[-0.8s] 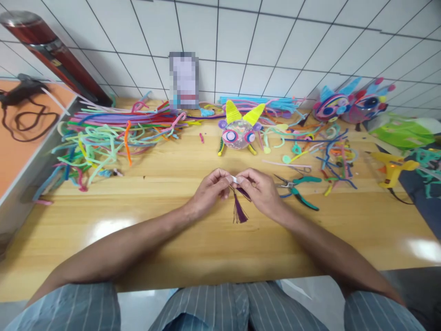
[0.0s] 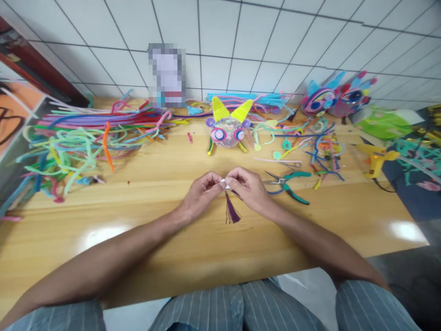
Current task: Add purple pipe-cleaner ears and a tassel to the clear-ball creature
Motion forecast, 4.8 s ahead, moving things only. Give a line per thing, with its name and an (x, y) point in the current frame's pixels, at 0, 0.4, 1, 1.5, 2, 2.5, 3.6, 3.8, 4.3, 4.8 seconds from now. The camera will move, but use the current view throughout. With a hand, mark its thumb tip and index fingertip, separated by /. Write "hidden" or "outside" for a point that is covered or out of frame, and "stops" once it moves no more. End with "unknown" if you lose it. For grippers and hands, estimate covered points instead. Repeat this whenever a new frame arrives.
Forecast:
right hand: (227, 179)/(229, 184) (229, 181)/(230, 186) (227, 180)/(228, 184) (288, 186)/(289, 169) (332, 175)/(326, 173) (300, 165)/(295, 167) (305, 173)/(302, 172) (302, 171)/(301, 172) (308, 175)/(304, 176) (307, 174)/(306, 175)

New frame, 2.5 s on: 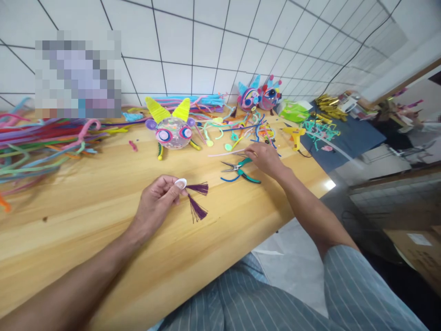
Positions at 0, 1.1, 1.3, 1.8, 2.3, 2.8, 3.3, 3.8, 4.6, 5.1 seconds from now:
white oval piece: (181, 184) (180, 184) (180, 183) (180, 184) (181, 184) (178, 183) (177, 181) (172, 180) (170, 180) (170, 177)
small metal scissors: hidden hidden hidden hidden hidden (206, 160) (186, 179) (187, 183) (183, 187) (188, 178)
left hand: (186, 182)/(180, 186) (185, 182)/(180, 186) (186, 181)/(180, 186) (186, 182)/(180, 187) (185, 182)/(181, 188) (185, 180)/(180, 186) (182, 179)/(182, 183) (177, 176)/(174, 183) (176, 176)/(174, 186) (176, 174)/(173, 178)
right hand: (247, 152)/(244, 154) (253, 157)/(252, 158) (251, 157)/(251, 158) (255, 159)/(254, 160) (255, 158)/(255, 159) (209, 165)/(213, 160) (184, 182)/(186, 181) (191, 184)/(184, 177) (185, 194)/(183, 188) (189, 188)/(182, 179)

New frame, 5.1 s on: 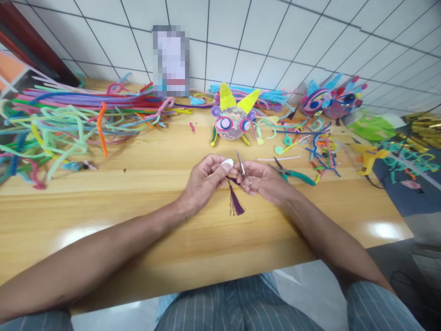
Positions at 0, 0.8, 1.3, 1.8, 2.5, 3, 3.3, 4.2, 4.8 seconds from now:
small metal scissors: (243, 171) (240, 179) (239, 182) (241, 182) (240, 182) (241, 181) (243, 177) (247, 167) (243, 170)
left hand: (237, 164)/(227, 167) (237, 167)/(228, 173) (238, 170)/(229, 174) (236, 169)/(228, 173) (239, 170)/(229, 173) (234, 169)/(229, 174) (230, 169)/(224, 166) (228, 161)/(220, 179) (235, 171)/(227, 177)
right hand: (243, 182)/(234, 170) (237, 192)/(239, 186) (237, 194)/(236, 187) (239, 193)/(239, 187) (238, 195)/(239, 189) (238, 194)/(238, 186) (239, 189)/(239, 182) (247, 176)/(245, 165) (245, 177)/(240, 169)

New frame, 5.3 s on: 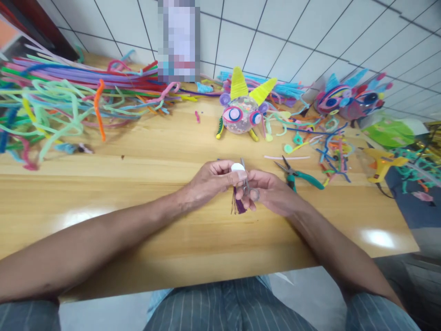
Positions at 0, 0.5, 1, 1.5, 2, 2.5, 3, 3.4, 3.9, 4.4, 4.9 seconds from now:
white oval piece: (238, 168) (238, 167) (237, 166) (231, 159) (233, 159) (233, 160) (234, 161) (235, 161) (234, 161) (233, 163) (237, 168)
small metal scissors: (247, 184) (251, 186) (250, 175) (246, 177) stops
left hand: (254, 175)/(243, 184) (254, 174)/(240, 183) (245, 168)/(238, 168) (239, 164)/(232, 162) (239, 164)/(231, 166) (241, 166)/(233, 168) (243, 167)/(233, 169) (243, 168)/(233, 171) (242, 168)/(232, 170) (241, 169)/(234, 169) (245, 167)/(234, 169)
right hand: (249, 196)/(240, 186) (254, 202)/(242, 192) (247, 191)/(249, 182) (242, 191)/(242, 183) stops

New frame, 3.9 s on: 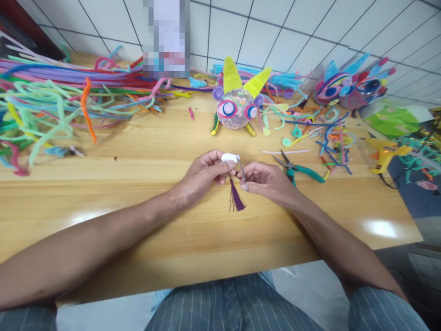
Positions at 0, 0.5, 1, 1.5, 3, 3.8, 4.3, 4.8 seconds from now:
white oval piece: (229, 158) (229, 160) (233, 165) (233, 170) (231, 176) stops

